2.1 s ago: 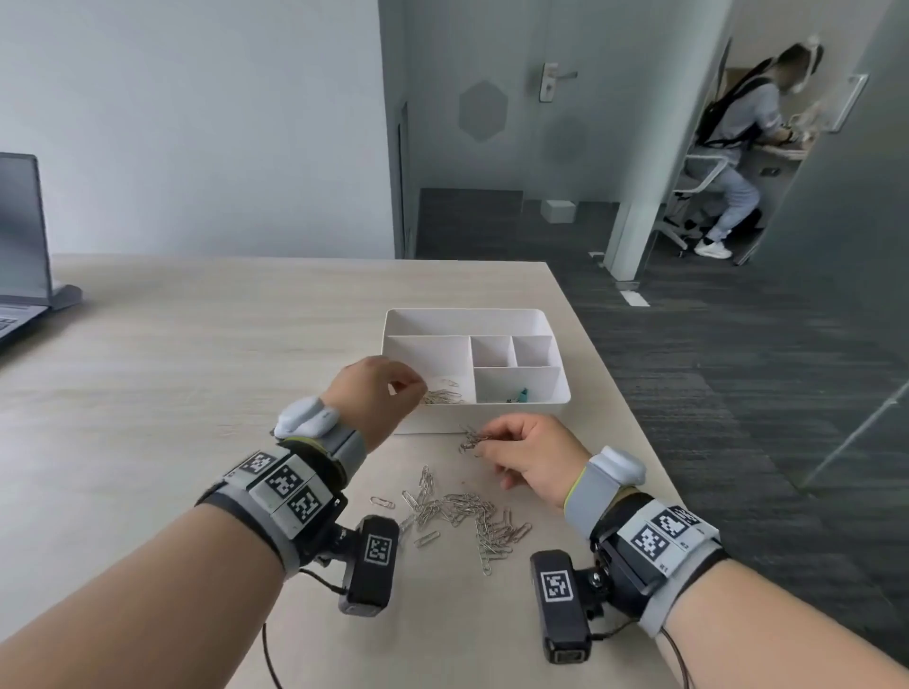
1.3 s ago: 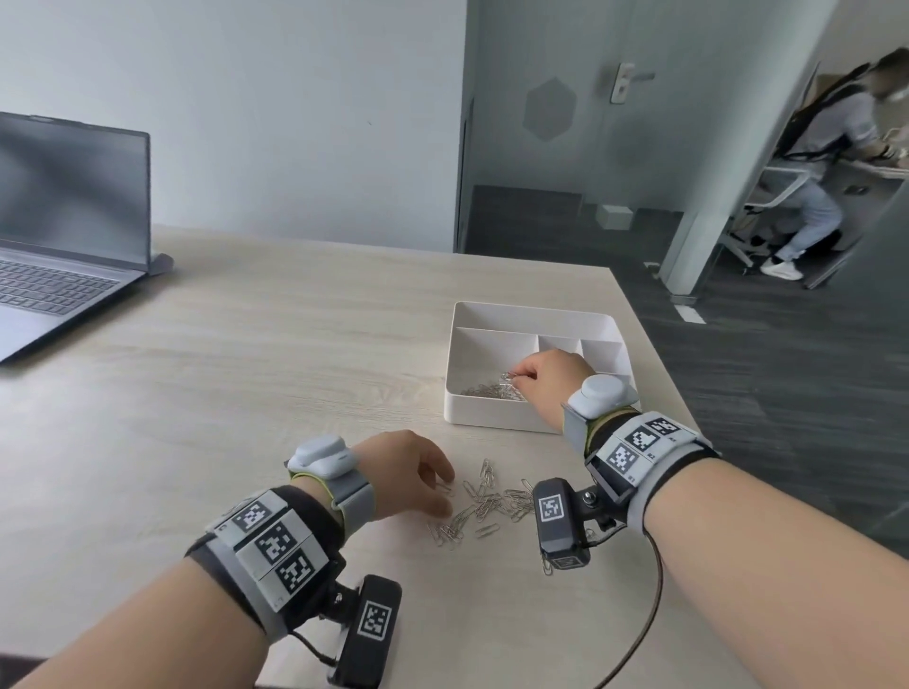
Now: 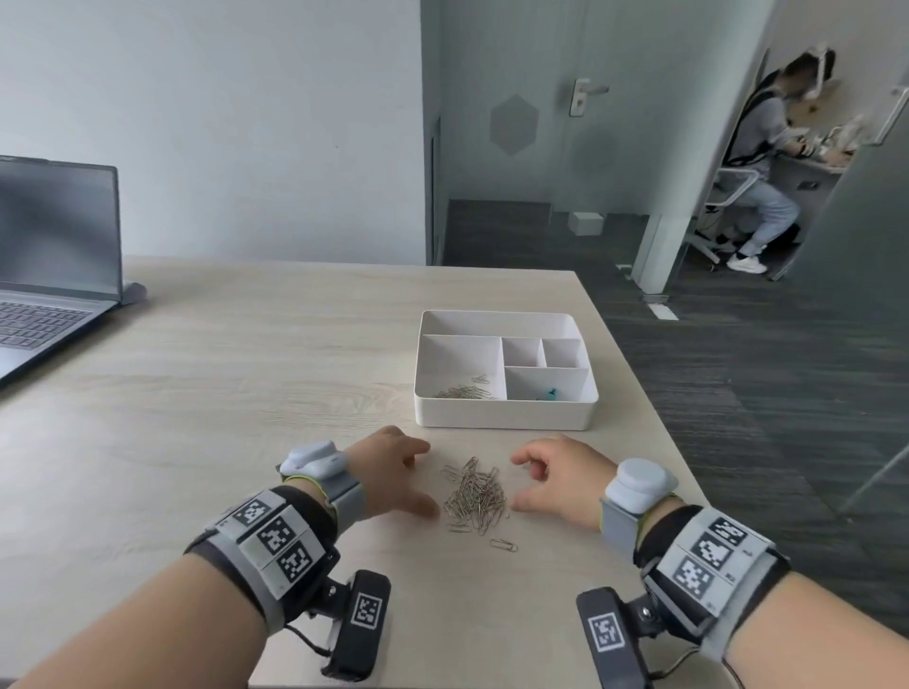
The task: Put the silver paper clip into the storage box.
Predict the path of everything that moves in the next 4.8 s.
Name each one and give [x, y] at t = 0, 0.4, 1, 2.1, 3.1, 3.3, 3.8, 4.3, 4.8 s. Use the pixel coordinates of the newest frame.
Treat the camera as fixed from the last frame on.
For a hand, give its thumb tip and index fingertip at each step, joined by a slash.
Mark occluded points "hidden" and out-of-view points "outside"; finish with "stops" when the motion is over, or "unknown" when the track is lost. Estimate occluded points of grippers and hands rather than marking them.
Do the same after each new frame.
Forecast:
small bunch of silver paper clips: hidden hidden [490, 491] [473, 373] hidden hidden hidden hidden hidden
small bunch of silver paper clips: hidden hidden [462, 484] [456, 455] [476, 384] hidden hidden hidden hidden
left hand: [442, 508]/[431, 450] [466, 522]/[459, 465] [479, 509]/[481, 483] [451, 452]/[451, 453] [471, 379]/[464, 378] [467, 384]/[466, 389] [443, 523]/[449, 454] [476, 507]/[480, 462] [479, 493]/[473, 484]
right hand: [509, 502]/[510, 464] [497, 518]/[495, 475] [486, 506]/[482, 488] [475, 378]/[477, 380] [519, 457]/[520, 464] [521, 466]/[521, 472] [499, 528]/[503, 469] [476, 511]/[478, 485] [486, 489]/[483, 489]

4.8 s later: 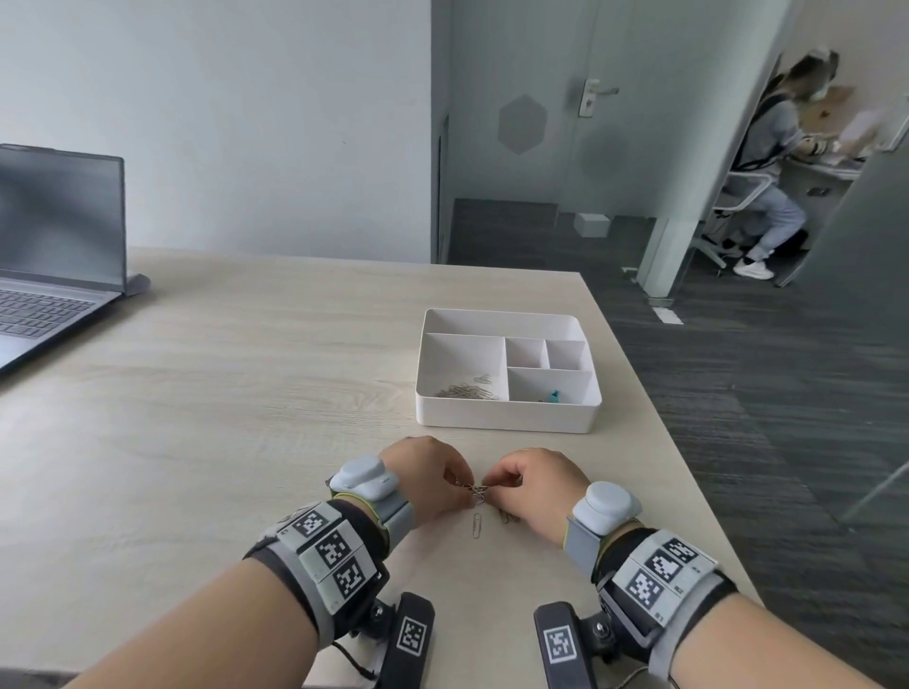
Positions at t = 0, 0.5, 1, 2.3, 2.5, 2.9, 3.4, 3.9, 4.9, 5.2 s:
left hand: [478, 494]/[473, 485] [465, 486]/[467, 482] [471, 375]/[467, 374] [442, 489]/[442, 480] [435, 509]/[446, 494] [471, 518]/[464, 472] [483, 512]/[482, 483] [470, 498]/[478, 503] [462, 378]/[461, 379] [464, 379]/[464, 384]
right hand: [486, 491]/[483, 491] [497, 484]/[499, 488] [505, 469]/[508, 472] [507, 415]/[504, 415] [518, 490]/[519, 474] [511, 504]/[505, 491] [491, 517]/[486, 486] [502, 500]/[497, 500] [510, 484]/[515, 483] [508, 464]/[513, 467]

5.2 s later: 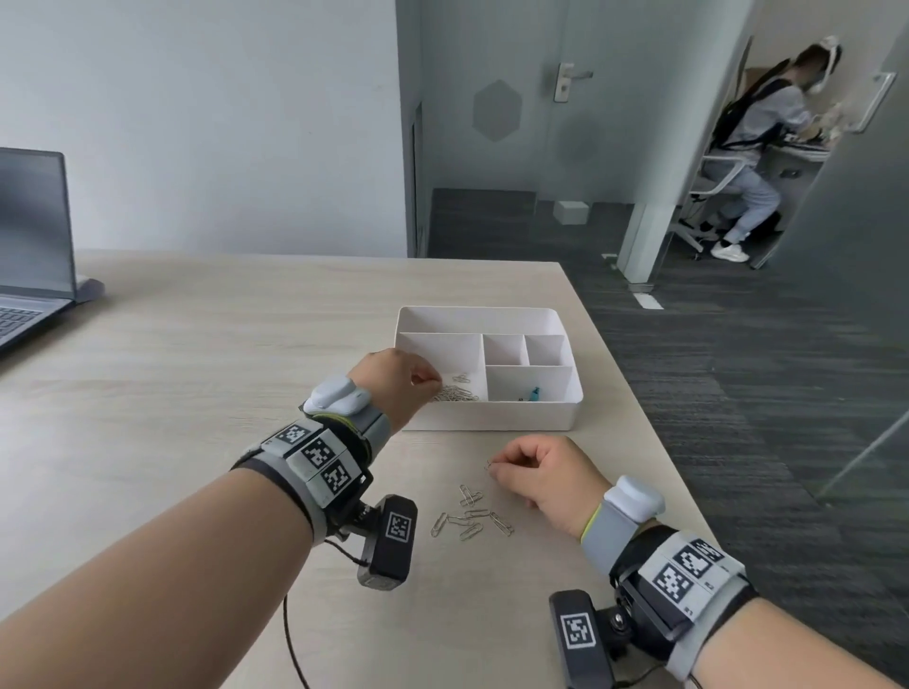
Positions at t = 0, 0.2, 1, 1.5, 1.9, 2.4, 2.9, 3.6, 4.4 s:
pile of silver paper clips: [470, 519] [470, 519] [470, 519] [471, 513] [476, 516] [476, 513] [473, 517] [486, 457] [449, 371]
left hand: [439, 381]/[440, 386] [438, 431]/[441, 436] [452, 517]/[453, 486] [454, 494]/[467, 482] [472, 500]/[468, 488] [469, 510]/[473, 497] [453, 506]/[467, 508] [440, 374]/[440, 372] [393, 396]/[396, 391]
right hand: [488, 468]/[492, 471] [483, 405]/[486, 409] [487, 504]/[490, 493] [495, 501]/[497, 499] [498, 505]/[494, 498] [481, 516]/[473, 488] [489, 509]/[482, 513] [496, 463]/[498, 463] [461, 374]/[461, 382]

